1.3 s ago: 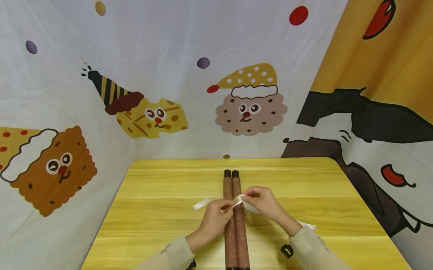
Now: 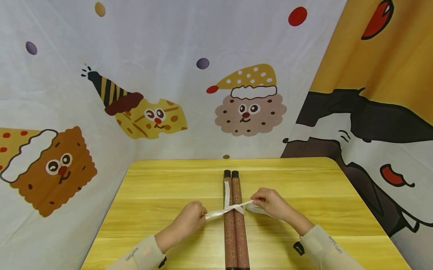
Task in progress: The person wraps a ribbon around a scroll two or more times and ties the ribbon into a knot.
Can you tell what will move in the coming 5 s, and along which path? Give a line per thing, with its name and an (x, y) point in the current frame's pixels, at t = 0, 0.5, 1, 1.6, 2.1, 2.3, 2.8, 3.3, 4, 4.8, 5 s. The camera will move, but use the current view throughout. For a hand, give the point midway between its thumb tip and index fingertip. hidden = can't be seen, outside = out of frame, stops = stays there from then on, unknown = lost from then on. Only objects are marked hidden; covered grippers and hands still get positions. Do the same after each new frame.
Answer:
left hand: (206, 217) (212, 219) (205, 215) (187, 225) (174, 225) (171, 221) (171, 219) (174, 215) (219, 214) (219, 227) (219, 222)
right hand: (253, 203) (254, 204) (258, 205) (276, 208) (291, 209) (297, 211) (300, 211) (305, 210) stops

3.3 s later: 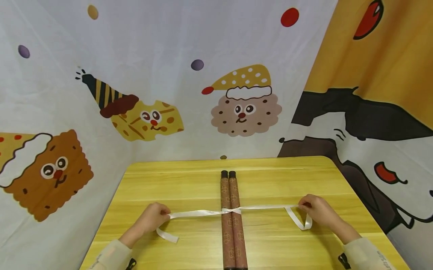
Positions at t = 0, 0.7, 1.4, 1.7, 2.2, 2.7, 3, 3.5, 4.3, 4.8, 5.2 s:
left hand: (171, 216) (216, 215) (216, 228) (216, 222) (214, 209) (217, 198) (221, 198) (222, 198) (223, 198) stops
right hand: (301, 209) (300, 210) (301, 210) (301, 210) (300, 211) (300, 212) (301, 213) (295, 213) (289, 214) (289, 212) (287, 202)

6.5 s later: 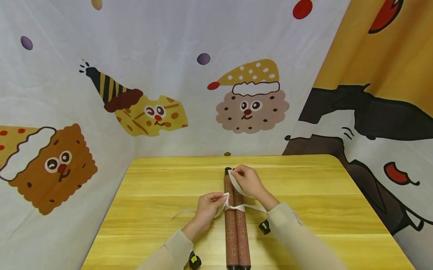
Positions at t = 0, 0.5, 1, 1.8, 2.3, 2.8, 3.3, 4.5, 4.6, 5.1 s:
left hand: (228, 198) (227, 198) (228, 197) (232, 199) (220, 183) (221, 183) (221, 185) (221, 210) (223, 213) (245, 235)
right hand: (234, 175) (223, 181) (235, 181) (231, 198) (231, 197) (232, 196) (232, 196) (235, 193) stops

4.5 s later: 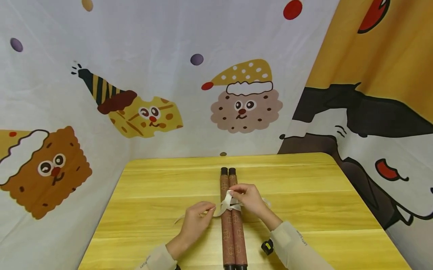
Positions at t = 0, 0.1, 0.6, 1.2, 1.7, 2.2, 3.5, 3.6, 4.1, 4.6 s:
left hand: (217, 209) (219, 213) (241, 234) (258, 242) (251, 237) (228, 200) (230, 198) (230, 198) (228, 198) (226, 197)
right hand: (230, 192) (230, 192) (230, 192) (231, 192) (231, 193) (230, 194) (232, 221) (234, 223) (249, 222) (262, 221)

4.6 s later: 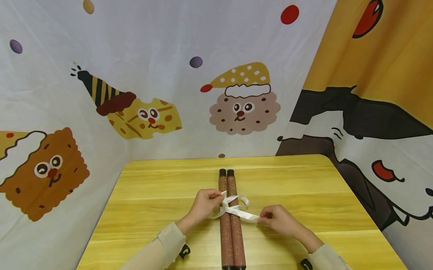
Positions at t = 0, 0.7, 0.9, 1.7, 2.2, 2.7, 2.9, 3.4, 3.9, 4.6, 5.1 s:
right hand: (261, 223) (282, 220) (288, 220) (304, 219) (287, 215) (246, 216) (238, 213) (236, 216) unknown

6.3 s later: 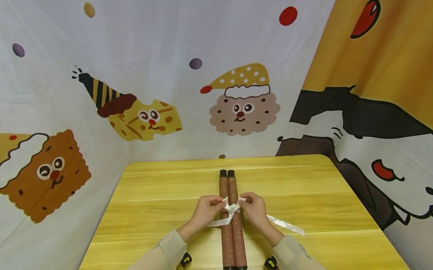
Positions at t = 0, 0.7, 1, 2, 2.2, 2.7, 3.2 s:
right hand: (241, 200) (240, 202) (239, 204) (238, 208) stops

